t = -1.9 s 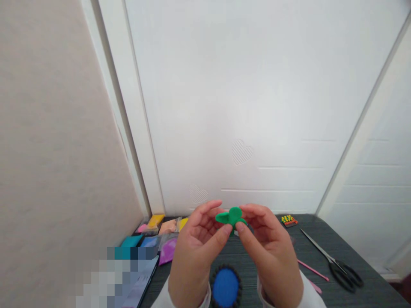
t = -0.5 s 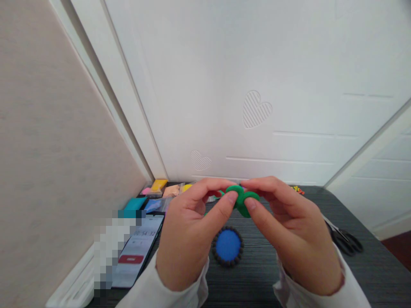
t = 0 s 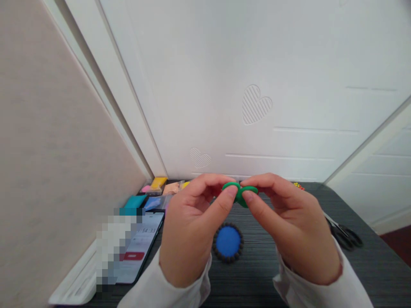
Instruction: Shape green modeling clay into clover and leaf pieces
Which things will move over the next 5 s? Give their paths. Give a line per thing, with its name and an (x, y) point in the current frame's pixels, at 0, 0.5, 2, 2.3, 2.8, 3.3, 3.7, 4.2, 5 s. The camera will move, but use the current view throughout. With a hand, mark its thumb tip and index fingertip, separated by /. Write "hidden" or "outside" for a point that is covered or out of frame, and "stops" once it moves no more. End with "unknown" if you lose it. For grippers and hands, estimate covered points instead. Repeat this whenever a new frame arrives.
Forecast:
left hand: (234, 190)/(235, 184) (231, 189)/(232, 178) (238, 195)/(237, 186) (239, 193)/(237, 184) (234, 185)/(233, 177) (236, 186)/(236, 173) (237, 190)/(238, 178) (234, 189)/(227, 167) (236, 189)/(229, 167)
right hand: (247, 198)/(240, 190) (253, 193)/(249, 182) (247, 199)/(242, 191) (248, 197)/(243, 192) (248, 195)/(247, 180) (255, 185)/(248, 182) (253, 188)/(245, 179) (247, 206)/(242, 181) (250, 204)/(246, 185)

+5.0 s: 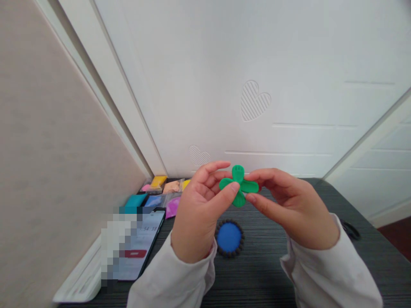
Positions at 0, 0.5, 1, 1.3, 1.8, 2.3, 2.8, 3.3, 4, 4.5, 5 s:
right hand: (251, 198)/(246, 180) (251, 191)/(247, 173) (245, 196)/(240, 177) (244, 197)/(240, 177) (246, 196)/(241, 177) (246, 198)/(240, 178) (244, 191)/(240, 178) (246, 190)/(243, 181) (249, 189)/(246, 182) (255, 193)/(245, 180) (248, 197)/(250, 183)

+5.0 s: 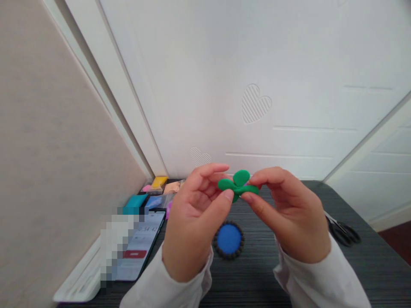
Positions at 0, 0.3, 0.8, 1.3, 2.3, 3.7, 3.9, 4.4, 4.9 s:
green clay clover: (238, 186) (236, 190) (240, 190) (242, 192) (232, 184) (240, 187) (245, 181) (241, 183) (240, 184)
left hand: (234, 191)/(229, 167) (237, 194)/(234, 171) (239, 200)/(234, 169) (239, 203)/(237, 171) (229, 190)/(223, 165) (235, 194)/(228, 166) (236, 191)/(219, 158) (230, 191)/(218, 162) (230, 196)/(216, 165)
right hand: (249, 198)/(250, 185) (245, 202)/(243, 192) (249, 204)/(247, 189) (252, 203)/(257, 184) (261, 199)/(261, 175) (240, 196)/(240, 188) (247, 188)/(249, 172) (241, 191)/(244, 178) (239, 194)/(241, 179)

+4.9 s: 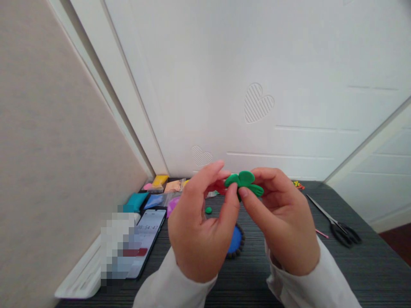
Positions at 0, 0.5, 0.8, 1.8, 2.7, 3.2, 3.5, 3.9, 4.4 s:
green clay clover: (243, 183) (245, 183) (240, 185) (242, 186) (230, 177) (229, 181) (234, 184) (235, 185) (225, 178)
left hand: (233, 195)/(220, 164) (236, 196)/(218, 163) (234, 187)/(224, 164) (238, 192)/(232, 174) (228, 181)/(220, 163) (230, 180)/(225, 171) (235, 183)/(231, 171) (237, 184)/(235, 176) (224, 176)/(221, 169)
right hand: (243, 193)/(245, 179) (244, 193)/(246, 177) (242, 194)/(245, 172) (249, 189)/(246, 183) (248, 188)/(251, 167) (240, 192)/(241, 179) (246, 186)/(243, 179) (242, 190)/(240, 180) (239, 193)/(240, 176)

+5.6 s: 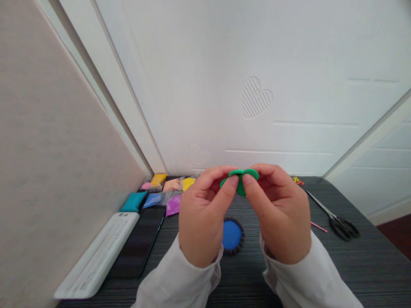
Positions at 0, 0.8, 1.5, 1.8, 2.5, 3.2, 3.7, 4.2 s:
green clay clover: (240, 179) (243, 179) (242, 181) (240, 182) (240, 181) (286, 172) (283, 177) (270, 181)
left hand: (238, 180)/(240, 170) (233, 180)/(230, 165) (231, 184)/(219, 164) (229, 186)/(221, 165) (232, 186)/(219, 164) (159, 241)/(148, 230) (171, 234)/(163, 222) unknown
right hand: (247, 181)/(245, 175) (244, 181)/(242, 171) (245, 180)/(244, 170) (244, 181)/(241, 173) (242, 184)/(237, 172) (289, 171)/(287, 158) (286, 174)/(279, 161) (274, 179)/(267, 167)

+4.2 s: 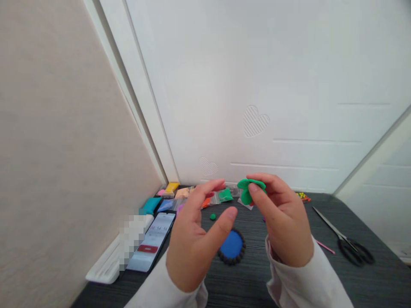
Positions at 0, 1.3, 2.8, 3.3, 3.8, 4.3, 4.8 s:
green clay clover: (249, 189) (234, 190) (229, 186) (227, 183) (232, 186) (234, 187) (235, 189)
right hand: (252, 187)/(248, 178) (239, 190)/(239, 182) (237, 193)/(233, 180) (236, 194)/(233, 179) (238, 192)/(233, 181) (238, 193)/(236, 187) (238, 194)/(236, 188)

